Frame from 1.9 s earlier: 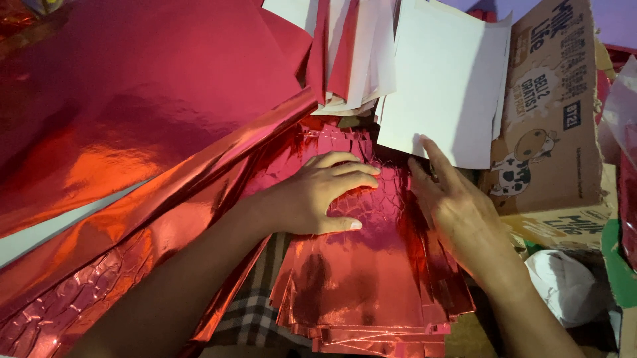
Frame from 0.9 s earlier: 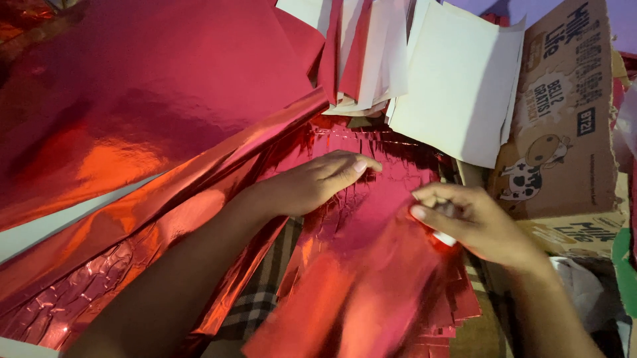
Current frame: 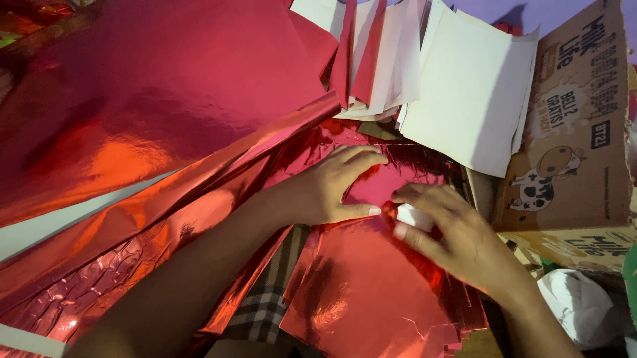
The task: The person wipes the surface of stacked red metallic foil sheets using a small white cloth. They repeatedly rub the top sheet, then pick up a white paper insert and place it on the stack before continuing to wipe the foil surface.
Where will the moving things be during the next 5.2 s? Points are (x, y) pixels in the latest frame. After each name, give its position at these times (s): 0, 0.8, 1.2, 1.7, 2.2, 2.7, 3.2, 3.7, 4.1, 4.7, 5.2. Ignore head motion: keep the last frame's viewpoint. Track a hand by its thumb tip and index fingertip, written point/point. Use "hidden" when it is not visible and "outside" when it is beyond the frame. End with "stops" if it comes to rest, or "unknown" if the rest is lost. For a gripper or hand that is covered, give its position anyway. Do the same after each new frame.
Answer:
small white cloth: (413, 216) (399, 208) (393, 209) (392, 207) (388, 202) (387, 191) (364, 176) (362, 175) (384, 177) (351, 234) (383, 221)
white-backed red foil sheet: (368, 261) (386, 254) (386, 254) (396, 256) (395, 250) stops
left hand: (376, 212)/(386, 163) (377, 220)/(388, 160) (384, 215)/(383, 153) (371, 225)/(385, 163) (372, 222)/(383, 167) (366, 205)/(379, 164) (368, 212)/(378, 157) (366, 212)/(373, 158) (365, 210)/(378, 162) (358, 187)/(381, 163) (371, 202)/(383, 178)
right hand: (399, 232)/(392, 197) (400, 236)/(390, 188) (390, 250)/(379, 193) (392, 241)/(381, 189) (400, 223)/(383, 199) (387, 238)/(376, 192) (368, 228)/(361, 178) (359, 229)/(352, 181) (381, 225)/(378, 180) (366, 264)/(348, 244) (390, 241)/(375, 228)

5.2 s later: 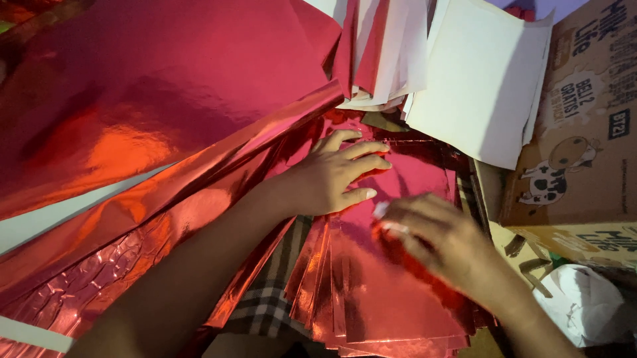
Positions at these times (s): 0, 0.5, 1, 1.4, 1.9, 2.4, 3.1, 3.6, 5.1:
small white cloth: (385, 214) (408, 233) (406, 268) (422, 303) (426, 262) (416, 175) (408, 163) (360, 169) (357, 208)
left hand: (373, 195)/(386, 169) (379, 221)/(397, 179) (371, 216)/(396, 175) (369, 215)/(397, 175) (367, 215)/(396, 177) (367, 226)/(394, 173) (365, 200)/(385, 146) (363, 200)/(380, 148) (358, 176)/(377, 160)
right hand: (393, 235)/(377, 221) (418, 253)/(401, 221) (421, 284)/(397, 267) (434, 309)/(413, 315) (440, 274)/(419, 265) (421, 203)/(411, 169) (405, 215)/(403, 165) (359, 229)/(353, 171) (371, 247)/(355, 214)

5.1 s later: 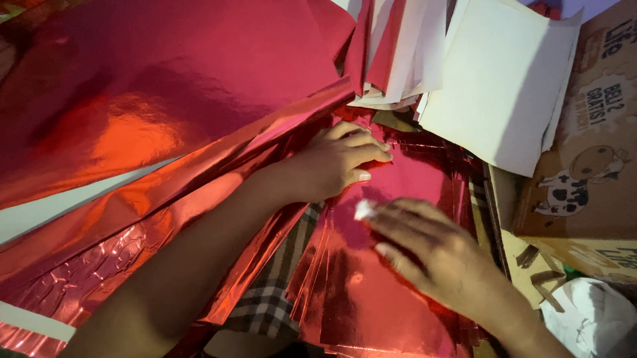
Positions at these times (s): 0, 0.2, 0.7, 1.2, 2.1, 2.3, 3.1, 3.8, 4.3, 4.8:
small white cloth: (364, 210) (385, 211) (369, 307) (398, 244) (464, 177) (468, 170) (464, 165) (530, 247) (464, 190) (443, 211)
white-backed red foil sheet: (498, 85) (498, 85) (498, 85) (498, 85) (498, 85) (498, 85) (496, 72) (452, 292) (383, 262) (404, 261)
left hand: (367, 176)/(387, 160) (371, 174)/(396, 166) (381, 193)/(405, 173) (375, 187)/(402, 174) (378, 199)/(397, 177) (378, 199)/(396, 177) (380, 200)/(398, 176) (381, 199)/(402, 173) (379, 199)/(405, 154) (383, 210)/(399, 151)
right hand: (378, 251)/(362, 216) (399, 239)/(381, 217) (370, 316)/(369, 318) (394, 259)/(390, 256) (464, 162)/(471, 138) (481, 156)/(474, 135) (473, 162)/(466, 149) (521, 259)/(505, 255) (435, 193)/(441, 168) (411, 221)/(407, 177)

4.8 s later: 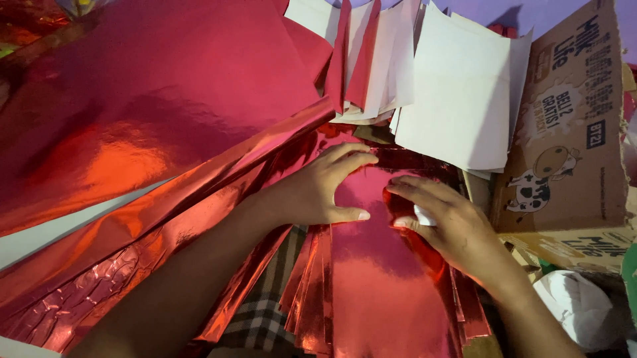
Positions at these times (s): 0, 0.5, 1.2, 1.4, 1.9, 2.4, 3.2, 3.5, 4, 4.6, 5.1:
small white cloth: (423, 215) (422, 194) (400, 185) (366, 187) (356, 186) (380, 182) (384, 181) (382, 182) (376, 182) (400, 183) (387, 200)
left hand: (367, 218)/(378, 162) (365, 214)/(379, 168) (364, 215)/(373, 169) (365, 218)/(373, 171) (358, 213)/(369, 169) (351, 188)/(369, 166) (361, 182)/(336, 172) (347, 158)/(355, 161) (364, 222)/(372, 168) (363, 221)/(367, 172) (363, 221)/(381, 174)
right hand: (395, 226)/(387, 185) (426, 215)/(402, 178) (398, 210)/(398, 196) (367, 232)/(363, 193) (361, 235)/(355, 189) (384, 227)/(376, 177) (381, 247)/(382, 173) (382, 244)/(381, 175) (376, 230)/(372, 176) (396, 218)/(401, 183) (401, 223)/(386, 198)

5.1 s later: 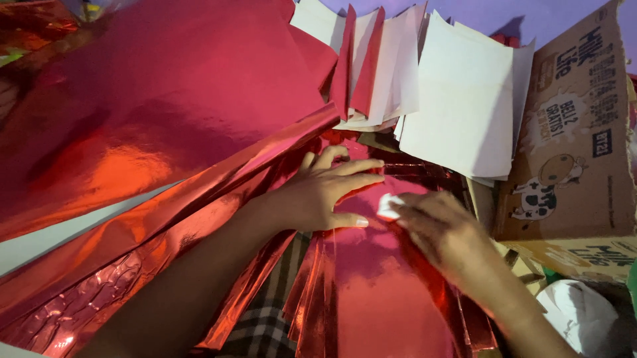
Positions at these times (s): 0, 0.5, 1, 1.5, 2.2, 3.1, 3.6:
small white cloth: (390, 206) (389, 219) (400, 226) (365, 292) (393, 303) (415, 230) (395, 198)
left hand: (367, 227)/(384, 180) (356, 199)/(382, 177) (366, 205)/(386, 190) (373, 223)/(397, 211) (373, 270)/(399, 215) (358, 265)/(381, 210) (360, 268)/(388, 209)
right hand: (405, 230)/(390, 205) (400, 238)/(390, 216) (404, 246)/(391, 225) (367, 306)/(359, 303) (394, 317)/(388, 312) (420, 243)/(412, 235) (399, 239)/(391, 191)

